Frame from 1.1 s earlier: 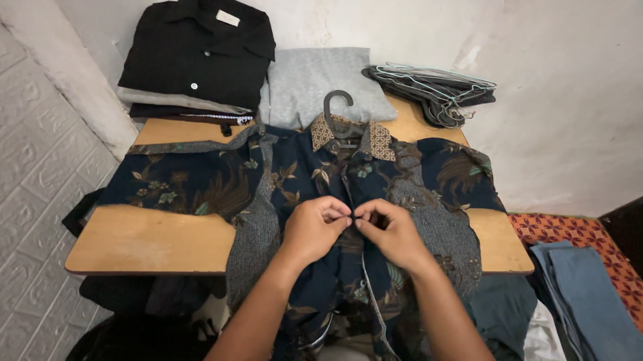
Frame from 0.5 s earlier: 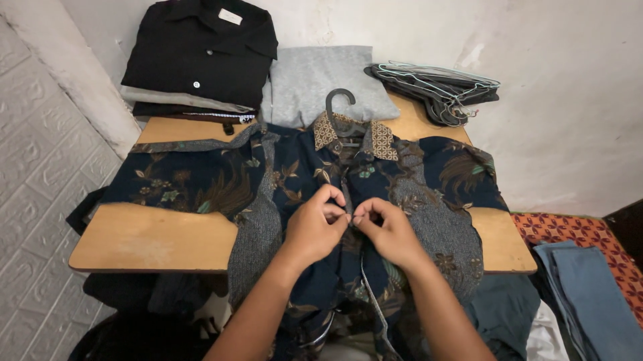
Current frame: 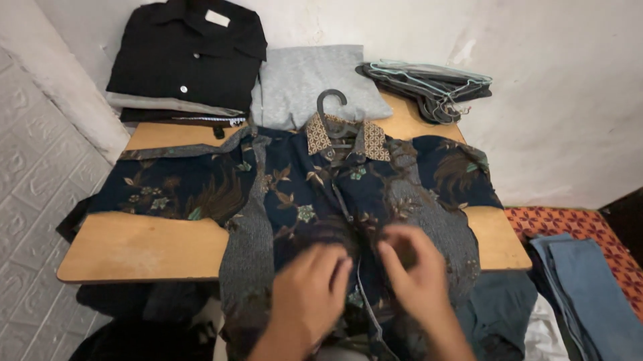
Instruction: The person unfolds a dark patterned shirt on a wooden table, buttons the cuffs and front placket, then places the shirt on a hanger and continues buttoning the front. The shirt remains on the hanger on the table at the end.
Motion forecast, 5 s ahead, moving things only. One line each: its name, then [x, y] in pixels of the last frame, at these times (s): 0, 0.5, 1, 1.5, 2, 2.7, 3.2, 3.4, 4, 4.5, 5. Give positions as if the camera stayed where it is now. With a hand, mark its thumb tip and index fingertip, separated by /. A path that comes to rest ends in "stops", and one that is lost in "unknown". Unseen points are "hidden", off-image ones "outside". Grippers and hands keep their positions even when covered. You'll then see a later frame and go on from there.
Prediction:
dark patterned batik shirt: [339, 214] [342, 222] stops
left hand: [348, 265]/[346, 261] [357, 293]/[357, 280] [356, 292]/[357, 299] [357, 305]/[359, 304] [355, 299]/[358, 294] [360, 298]/[357, 294] [352, 297]/[340, 296] [353, 296]/[335, 290] [351, 295]/[344, 295] [358, 297]/[360, 294] [340, 333]/[331, 328]
right hand: [382, 246]/[383, 236] [392, 303]/[392, 298] [392, 314]/[391, 314] [376, 304]/[375, 294] [377, 301]/[375, 301] [372, 304]/[379, 308] [368, 299]/[368, 295] [368, 299]/[366, 296] [366, 302]/[362, 300] [372, 298]/[369, 299] [373, 336]/[384, 317]

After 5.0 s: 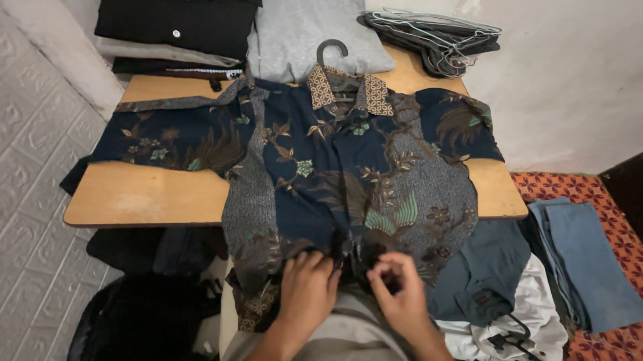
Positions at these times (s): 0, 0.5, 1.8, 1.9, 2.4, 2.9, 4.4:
left hand: [340, 274]/[332, 271] [347, 306]/[347, 310] [348, 306]/[342, 314] [349, 305]/[343, 313] [354, 304]/[353, 306] [358, 307]/[355, 310] [359, 307]/[359, 307]
right hand: [372, 276]/[382, 259] [374, 287]/[373, 290] [371, 286]/[374, 289] [378, 291]/[382, 294] [373, 301]/[369, 296] [375, 302]/[372, 296] [372, 309]/[375, 305]

